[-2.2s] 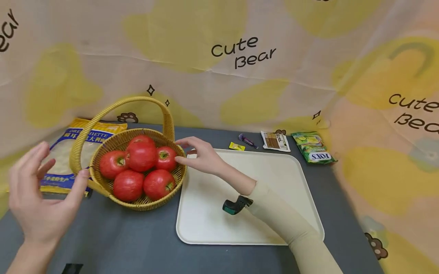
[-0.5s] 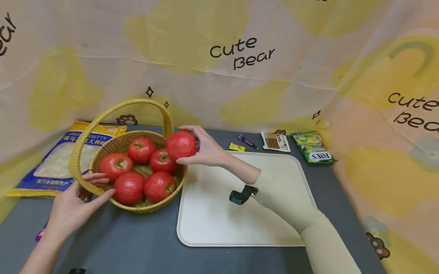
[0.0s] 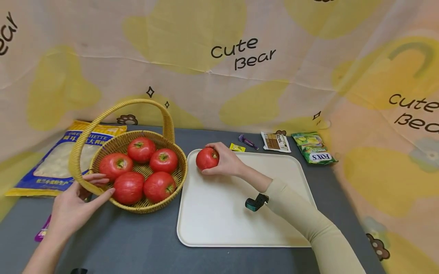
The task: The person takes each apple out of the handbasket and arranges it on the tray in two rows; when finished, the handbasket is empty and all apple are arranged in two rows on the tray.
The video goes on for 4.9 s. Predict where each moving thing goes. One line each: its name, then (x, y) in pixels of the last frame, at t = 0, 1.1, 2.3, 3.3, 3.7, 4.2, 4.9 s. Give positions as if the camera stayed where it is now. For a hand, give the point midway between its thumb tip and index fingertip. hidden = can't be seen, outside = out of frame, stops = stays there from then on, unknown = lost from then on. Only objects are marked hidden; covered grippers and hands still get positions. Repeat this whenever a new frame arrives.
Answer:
red apple: (160, 186) (160, 186) (157, 187) (203, 161) (237, 159) (241, 164) (240, 164)
right hand: (202, 159) (201, 159) (152, 186) (201, 156) (236, 155) (241, 158) (241, 158)

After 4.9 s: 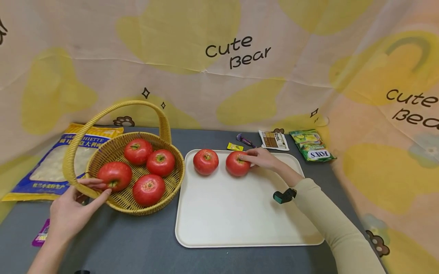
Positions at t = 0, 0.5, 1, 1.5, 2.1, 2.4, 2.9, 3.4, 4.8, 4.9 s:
red apple: (160, 163) (160, 163) (160, 163) (159, 162) (159, 163) (161, 158) (212, 148) (263, 153) (270, 166) (270, 165)
right hand: (239, 157) (233, 148) (181, 155) (154, 161) (155, 164) (159, 158) (210, 147) (259, 152) (265, 163) (265, 162)

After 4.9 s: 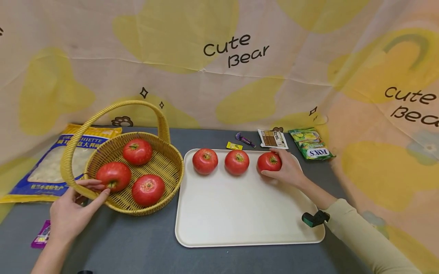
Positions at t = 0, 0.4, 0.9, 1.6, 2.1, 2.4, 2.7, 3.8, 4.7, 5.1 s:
red apple: (147, 190) (147, 190) (147, 190) (147, 190) (145, 191) (146, 183) (158, 170) (198, 204) (202, 206) (202, 206)
left hand: (100, 187) (102, 189) (102, 189) (102, 189) (102, 189) (101, 189) (101, 189) (102, 189) (99, 187) (92, 184)
right hand: (264, 161) (250, 151) (196, 159) (139, 186) (137, 192) (138, 184) (152, 168) (196, 204) (200, 205) (198, 194)

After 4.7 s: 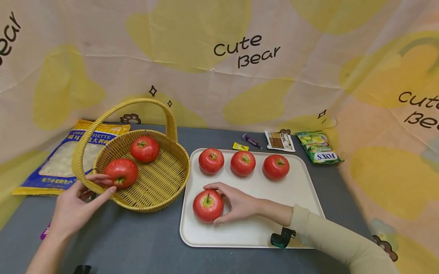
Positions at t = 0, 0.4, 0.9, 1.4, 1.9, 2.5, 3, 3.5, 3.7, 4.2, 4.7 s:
red apple: (121, 174) (121, 174) (121, 174) (120, 173) (123, 176) (163, 164) (226, 180) (246, 202) stops
right hand: (206, 205) (204, 193) (158, 169) (117, 166) (116, 171) (162, 158) (223, 173) (243, 195) (243, 197) (242, 193) (218, 166)

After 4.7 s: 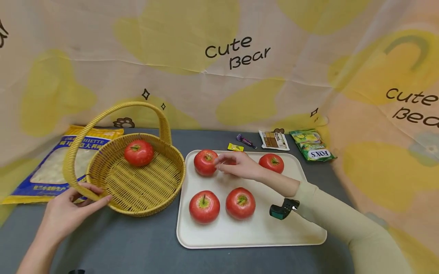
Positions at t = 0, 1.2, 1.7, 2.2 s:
red apple: (139, 153) (136, 156) (142, 162) (188, 162)
right hand: (212, 167) (131, 156) (139, 162) (181, 162)

